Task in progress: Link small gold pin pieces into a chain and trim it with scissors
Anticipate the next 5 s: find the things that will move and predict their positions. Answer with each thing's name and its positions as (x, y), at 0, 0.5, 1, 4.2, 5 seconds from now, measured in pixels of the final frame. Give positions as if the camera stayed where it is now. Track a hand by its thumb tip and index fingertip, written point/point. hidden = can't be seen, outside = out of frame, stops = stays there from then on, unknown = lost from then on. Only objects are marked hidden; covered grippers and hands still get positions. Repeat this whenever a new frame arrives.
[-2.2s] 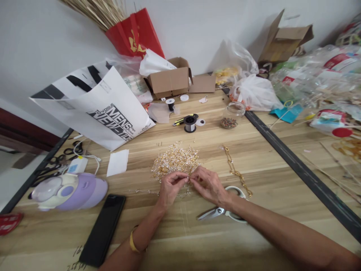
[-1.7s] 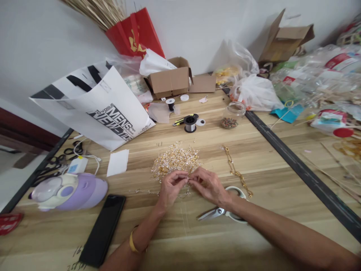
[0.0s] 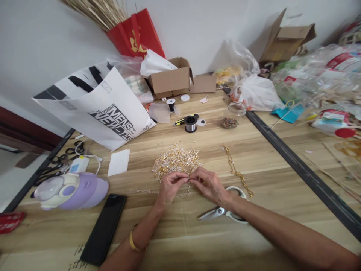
thin chain of small gold pins: (189, 179) (188, 180) (188, 180) (193, 175) (196, 174)
right hand: (192, 181)/(190, 182) (191, 181)/(190, 180) (191, 181)/(190, 183) (196, 173)/(196, 175) (198, 168)/(199, 171)

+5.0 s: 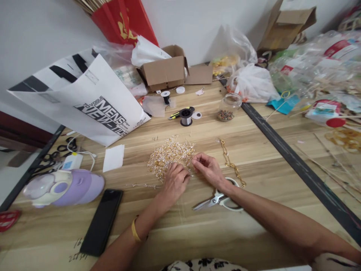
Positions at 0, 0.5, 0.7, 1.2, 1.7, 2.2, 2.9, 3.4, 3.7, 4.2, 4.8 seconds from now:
left hand: (190, 176)/(190, 179) (189, 177)/(191, 181) (188, 177)/(191, 179) (187, 173)/(188, 171) (189, 174)/(188, 171) (190, 174)/(187, 172) (192, 175)/(189, 172) stops
right hand: (192, 161)/(194, 164) (194, 159)/(194, 162) (194, 158)/(195, 161) (195, 158)/(195, 161) (192, 164)/(191, 166) (188, 169)/(188, 172) (189, 166)/(190, 168) (190, 164)/(191, 166) (190, 164)/(191, 166) (192, 167)/(190, 167) (189, 170)/(187, 172)

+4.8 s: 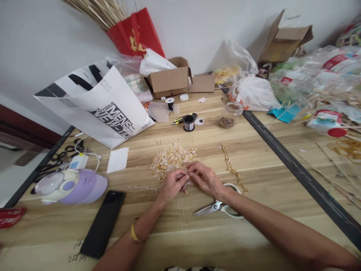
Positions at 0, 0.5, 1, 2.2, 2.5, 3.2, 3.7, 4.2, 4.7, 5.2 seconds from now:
right hand: (191, 174)/(189, 176) (193, 171)/(192, 173) (193, 169)/(193, 170) (194, 169)/(195, 171) (191, 171)/(193, 173) (190, 176)/(190, 175) (190, 175)/(190, 176) (190, 174)/(190, 175) stops

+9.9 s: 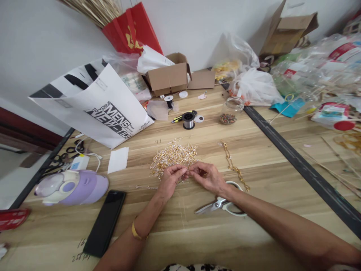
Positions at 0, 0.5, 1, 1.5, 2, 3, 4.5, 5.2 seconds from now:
right hand: (191, 173)/(189, 174) (192, 174)/(192, 176) (192, 174)/(192, 177) (192, 175)/(192, 178) (191, 171)/(191, 172) (189, 171)/(192, 174) (197, 161)/(196, 163) (198, 159)/(198, 161)

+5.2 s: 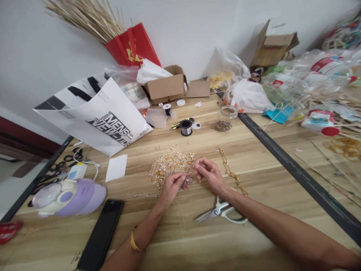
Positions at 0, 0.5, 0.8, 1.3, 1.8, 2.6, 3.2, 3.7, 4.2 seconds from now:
left hand: (188, 177)/(191, 175) (190, 178)/(191, 186) (188, 179)/(190, 183) (188, 182)/(188, 183) (188, 182)/(186, 184) stops
right hand: (196, 165)/(196, 168) (190, 180)/(188, 182) (189, 178)/(189, 182) (190, 177)/(189, 181) (189, 180)/(188, 183) (189, 179)/(188, 183) (191, 177)/(190, 180) (191, 180)/(189, 182) (189, 181)/(187, 182)

